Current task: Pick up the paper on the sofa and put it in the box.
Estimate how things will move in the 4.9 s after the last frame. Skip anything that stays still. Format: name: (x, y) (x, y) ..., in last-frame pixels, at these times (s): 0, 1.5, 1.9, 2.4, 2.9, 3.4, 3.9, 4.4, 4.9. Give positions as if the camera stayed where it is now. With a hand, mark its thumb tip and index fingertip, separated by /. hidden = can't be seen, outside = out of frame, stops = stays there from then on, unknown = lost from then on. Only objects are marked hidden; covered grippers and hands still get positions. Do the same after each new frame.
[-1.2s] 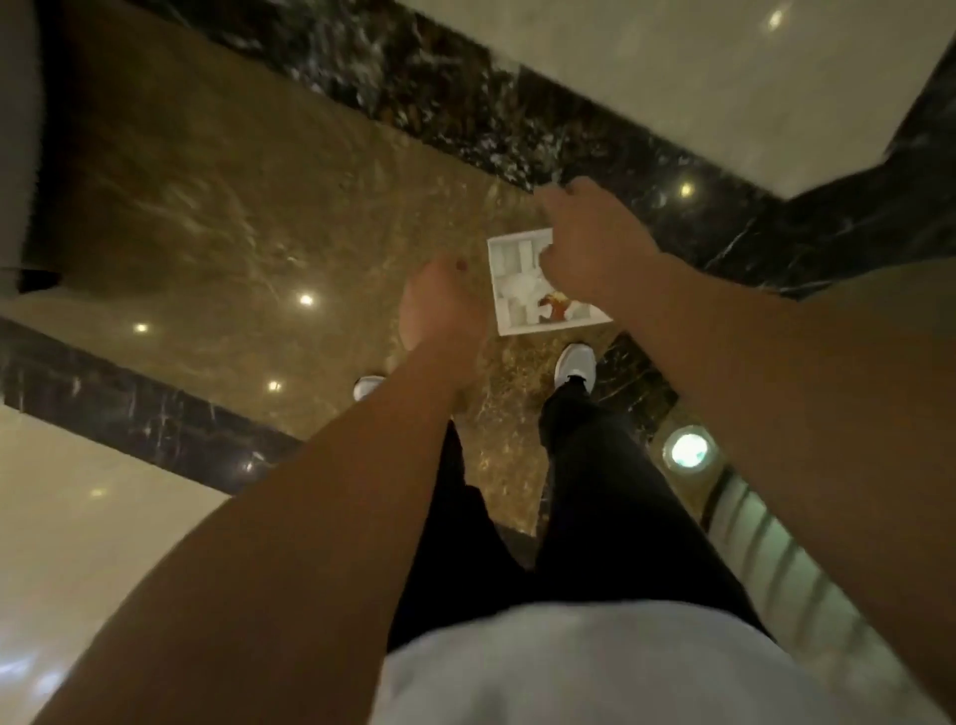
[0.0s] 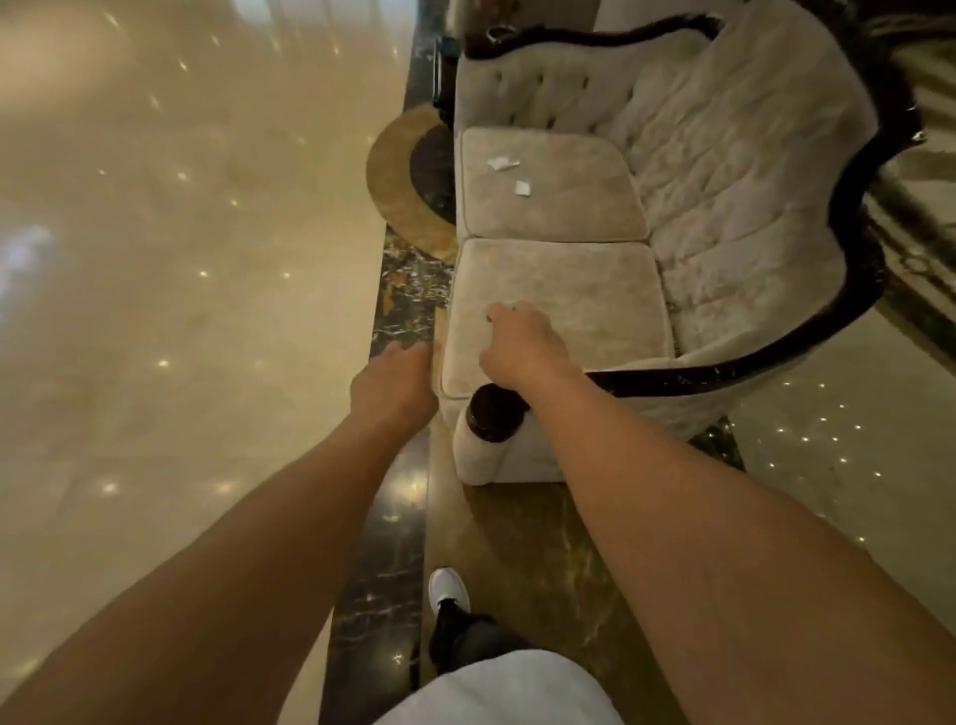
larger crumpled white paper: (502, 163) (502, 163) hidden hidden hidden hidden (0, 588) outside outside
small folded white paper: (523, 188) (523, 188) (517, 191) (509, 145) hidden hidden hidden hidden hidden
left hand: (429, 383)/(431, 366) (491, 168)/(507, 158) (501, 181)/(510, 173) (481, 142)/(488, 145) (398, 99)/(408, 104) (295, 207)/(323, 218) (26, 586)/(45, 593) outside outside
right hand: (492, 346)/(491, 315) (511, 182)/(521, 177) (521, 187)/(520, 188) (511, 137)/(510, 142) (408, 84)/(413, 86) (247, 199)/(256, 201) outside outside outside

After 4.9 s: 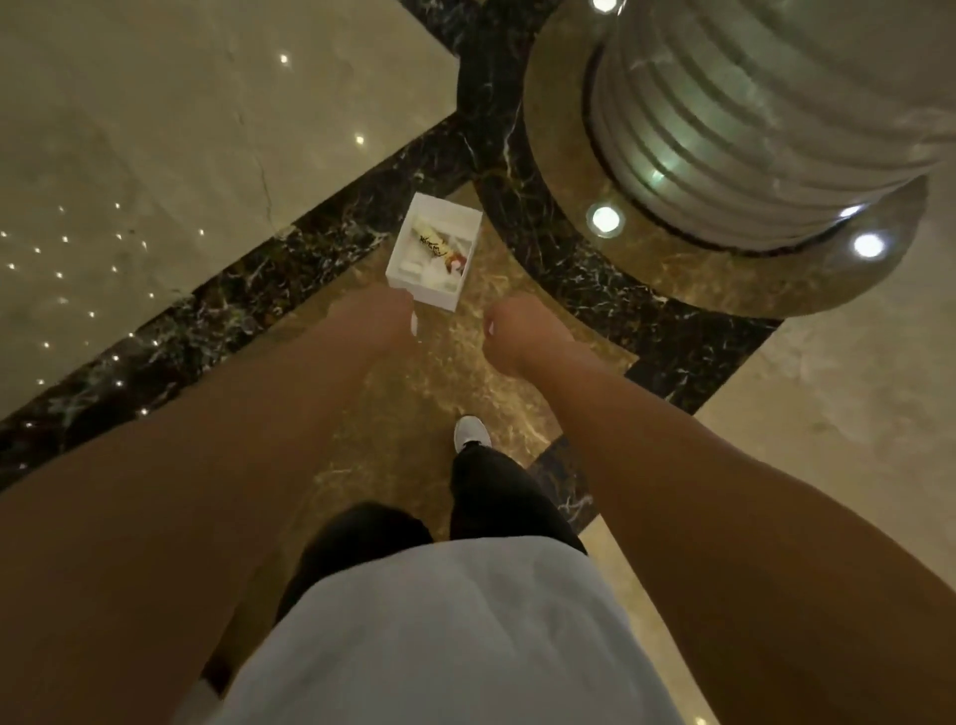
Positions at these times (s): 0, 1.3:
larger crumpled white paper: (414, 323) (441, 245)
left hand: (409, 340)/(407, 341) (433, 229)/(412, 234)
right hand: (497, 339)/(492, 332) (448, 203)/(454, 209)

